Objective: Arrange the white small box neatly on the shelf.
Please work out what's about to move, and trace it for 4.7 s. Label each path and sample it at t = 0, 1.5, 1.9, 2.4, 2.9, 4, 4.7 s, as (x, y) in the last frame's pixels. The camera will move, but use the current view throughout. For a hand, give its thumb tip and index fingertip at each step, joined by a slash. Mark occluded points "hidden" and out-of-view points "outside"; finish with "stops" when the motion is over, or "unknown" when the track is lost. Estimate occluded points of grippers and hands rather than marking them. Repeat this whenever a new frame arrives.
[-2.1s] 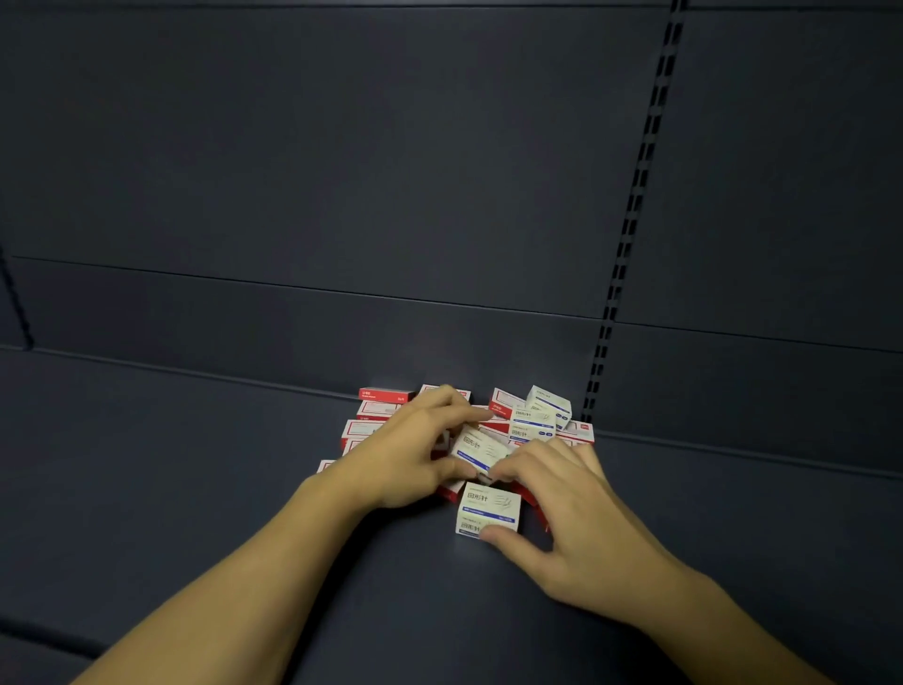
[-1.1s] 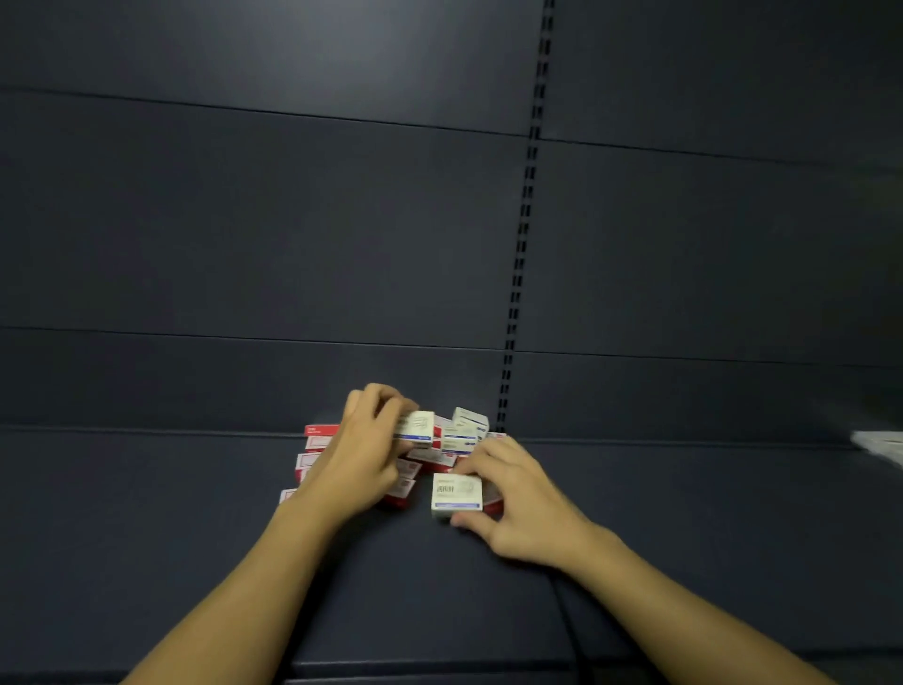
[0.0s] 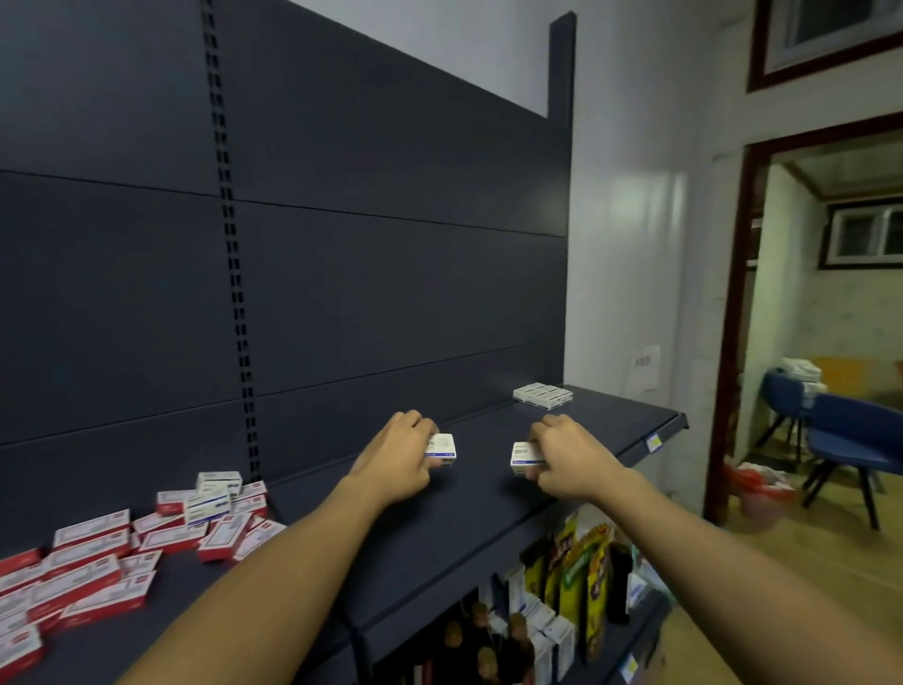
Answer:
white box with blue stripe: (440, 448) (631, 409) (614, 392) (598, 371) (575, 369) (582, 392) (580, 397)
white box with blue stripe: (526, 455) (728, 411) (696, 390) (664, 374) (624, 366) (598, 385) (599, 389)
left hand: (440, 455)/(438, 428) (628, 415)/(616, 397) (613, 398)/(602, 383) (596, 376)/(588, 364) (574, 375)/(565, 363) (584, 400)/(567, 393) (580, 402)/(563, 391)
right hand: (527, 468)/(533, 444) (719, 421)/(723, 405) (696, 400)/(692, 385) (660, 383)/(660, 366) (619, 375)/(616, 363) (585, 401)/(578, 386) (585, 403)/(577, 388)

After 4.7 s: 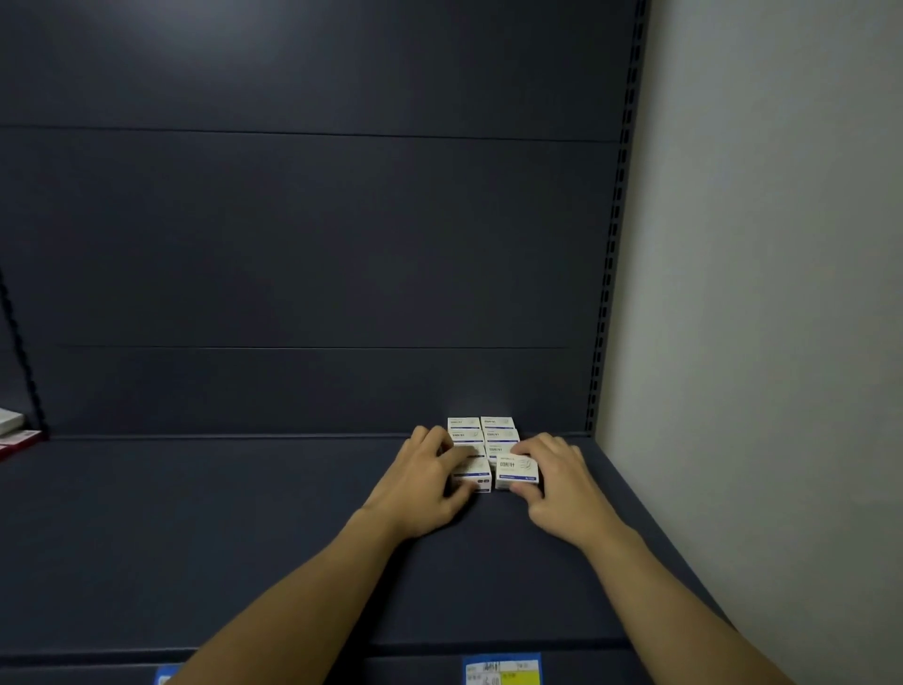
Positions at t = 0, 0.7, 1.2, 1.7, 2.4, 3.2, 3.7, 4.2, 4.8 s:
left hand: (477, 481)/(475, 445) (476, 479)/(468, 439) (383, 464)/(371, 430) (38, 553)/(21, 505) outside outside outside outside outside
right hand: (513, 484)/(511, 450) (503, 483)/(500, 451) (473, 452)/(480, 409) (216, 494)/(243, 449) outside outside outside outside/(5, 395) outside

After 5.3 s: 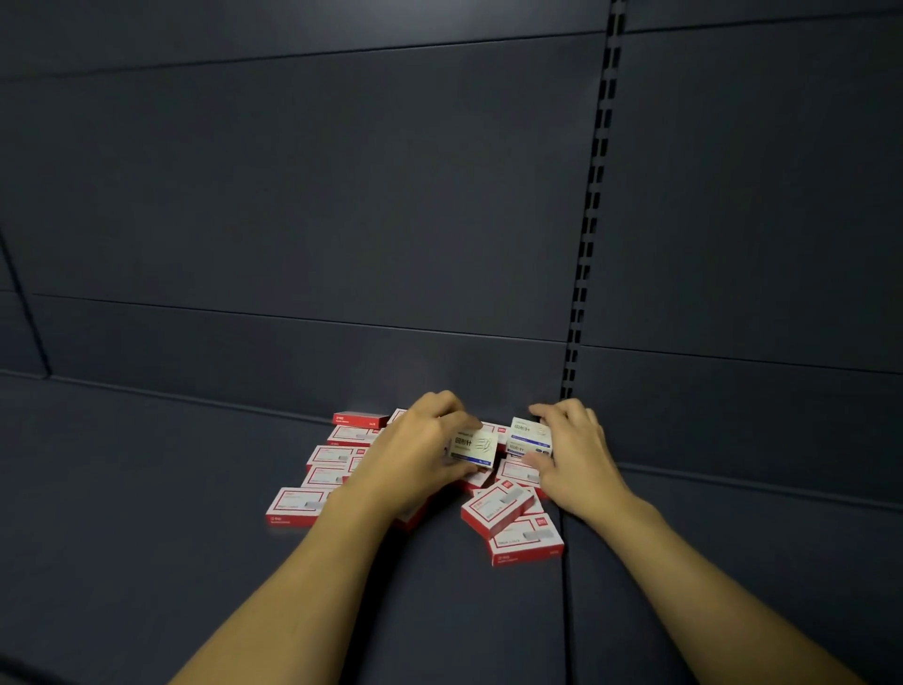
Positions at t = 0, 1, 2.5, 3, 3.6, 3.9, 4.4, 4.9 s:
white box with blue stripe: (474, 445) (534, 477) hidden hidden outside outside outside outside
white box with blue stripe: (531, 438) (649, 497) hidden hidden hidden outside outside outside
left hand: (480, 460)/(484, 416) (531, 498)/(529, 448) unknown
right hand: (525, 451)/(532, 400) (633, 515)/(651, 464) unknown

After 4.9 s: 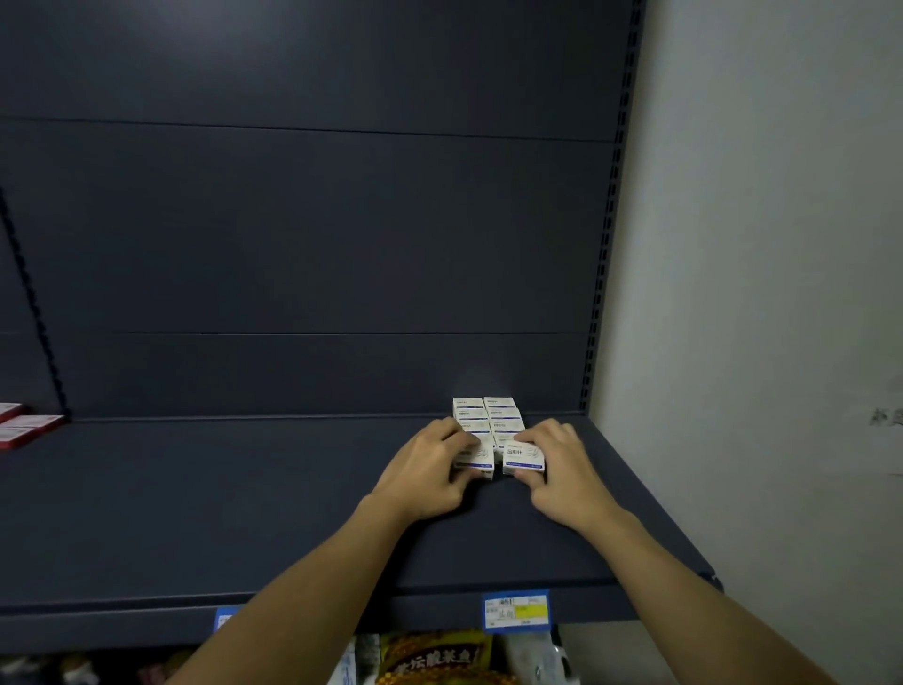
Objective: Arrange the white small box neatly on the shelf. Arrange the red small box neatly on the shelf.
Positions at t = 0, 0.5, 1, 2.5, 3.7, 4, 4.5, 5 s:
left hand: (482, 470)/(476, 441) (491, 471)/(487, 437) (489, 471)/(484, 445) outside outside outside outside outside
right hand: (517, 472)/(514, 438) (518, 471)/(514, 436) (513, 473)/(508, 444) (149, 521)/(168, 462) outside outside outside outside

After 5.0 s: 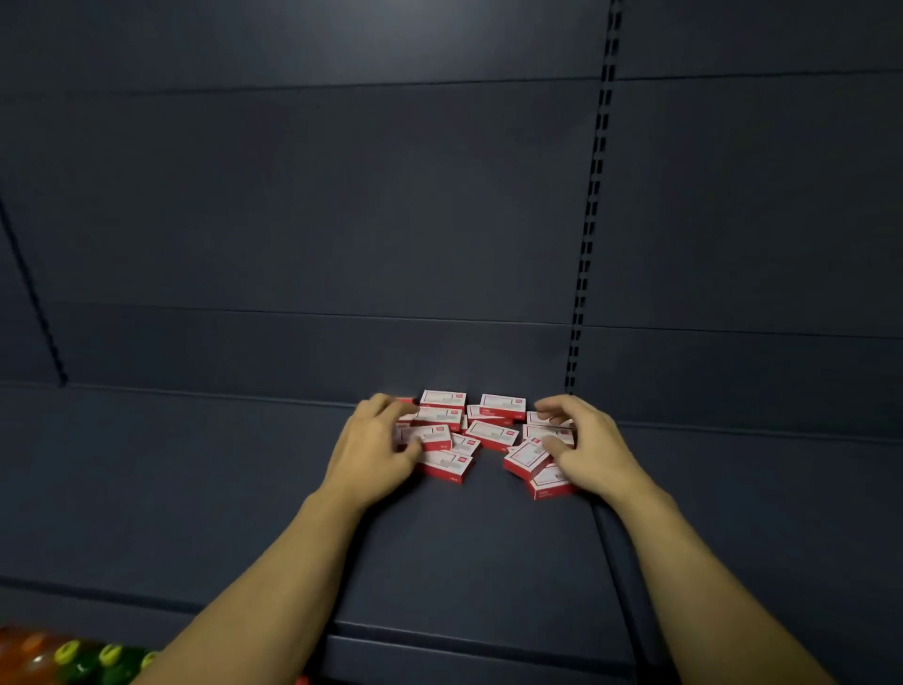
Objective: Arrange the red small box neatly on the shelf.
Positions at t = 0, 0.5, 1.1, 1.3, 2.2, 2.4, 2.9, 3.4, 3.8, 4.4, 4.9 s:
red and white small box: (427, 436) (431, 441) (436, 434) (442, 434) (613, 465) (665, 470) outside outside outside outside outside
red and white small box: (529, 456) (531, 458) (531, 457) (537, 450) (714, 479) (798, 510) outside outside outside outside outside
left hand: (417, 438)/(419, 406) (427, 450)/(425, 417) (427, 457)/(432, 403) (438, 465)/(437, 418) (599, 485)/(606, 446) (653, 492)/(664, 449) outside outside outside outside outside
right hand: (548, 444)/(535, 413) (541, 470)/(515, 438) (534, 474)/(513, 426) (532, 469)/(524, 435) (708, 498)/(722, 461) (796, 536)/(816, 493) outside outside outside outside outside

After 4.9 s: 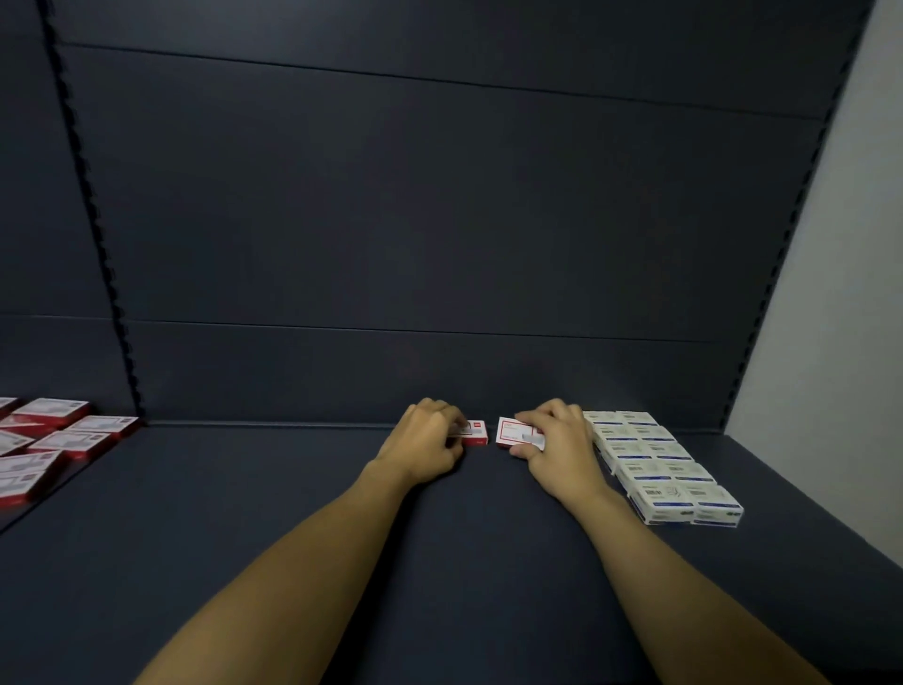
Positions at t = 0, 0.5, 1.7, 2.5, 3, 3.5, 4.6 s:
red and white small box: (519, 434) (507, 428) (500, 425) (508, 420) (508, 420) (508, 420) hidden
left hand: (459, 438)/(463, 419) (464, 431)/(468, 414) (459, 426)/(454, 411) (94, 515)/(118, 475) outside outside outside
right hand: (511, 447)/(515, 414) (506, 438)/(507, 407) (496, 434)/(504, 413) (345, 483)/(342, 441) (119, 532)/(131, 480) outside (56, 424)/(71, 399)

